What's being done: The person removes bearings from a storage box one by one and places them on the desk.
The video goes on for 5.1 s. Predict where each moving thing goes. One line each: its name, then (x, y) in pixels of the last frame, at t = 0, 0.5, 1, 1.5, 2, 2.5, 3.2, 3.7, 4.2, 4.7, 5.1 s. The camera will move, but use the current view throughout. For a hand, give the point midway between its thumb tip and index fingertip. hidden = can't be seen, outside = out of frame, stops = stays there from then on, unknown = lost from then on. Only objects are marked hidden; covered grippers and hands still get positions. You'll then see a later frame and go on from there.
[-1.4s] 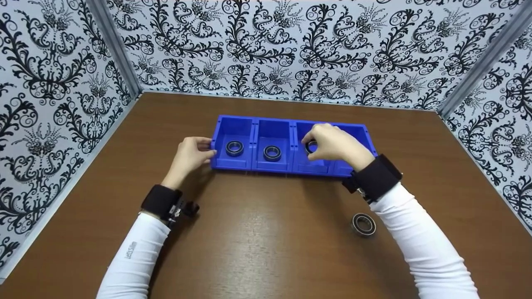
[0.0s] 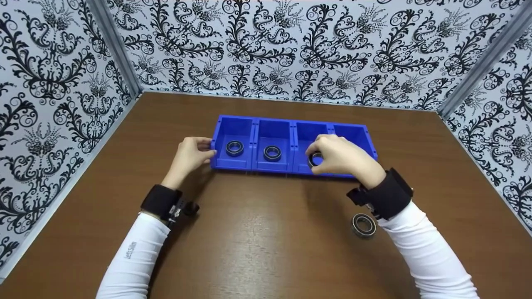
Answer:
black and silver ball bearing: (317, 159) (318, 164) (318, 171) (320, 178) (320, 184) (322, 192) (319, 201) (317, 208) (314, 213) stops
right hand: (314, 167) (313, 171) (312, 177) (315, 185) (315, 190) (318, 199) (315, 209) (314, 216) (312, 220) stops

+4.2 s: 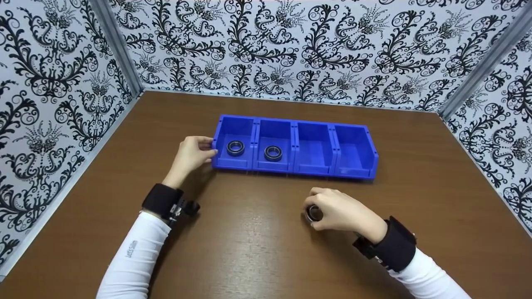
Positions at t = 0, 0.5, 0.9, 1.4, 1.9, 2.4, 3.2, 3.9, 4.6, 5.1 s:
right hand: (312, 220) (311, 222) (311, 223) (311, 224) (310, 224) (309, 223) (308, 223) (316, 209) (337, 190) (359, 176)

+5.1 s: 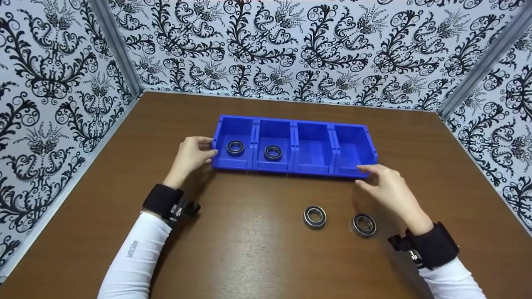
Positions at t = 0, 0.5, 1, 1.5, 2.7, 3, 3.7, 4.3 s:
right hand: (358, 176) (374, 168) (377, 162) (374, 160) stops

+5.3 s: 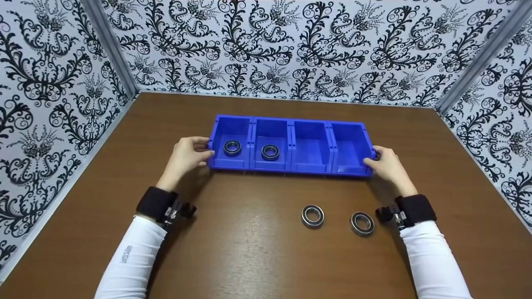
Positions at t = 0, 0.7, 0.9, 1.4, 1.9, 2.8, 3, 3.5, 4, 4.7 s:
left hand: (213, 148) (214, 147) (213, 147) (216, 145) (229, 145) (254, 142) (258, 143) (268, 144) (274, 147) (278, 148)

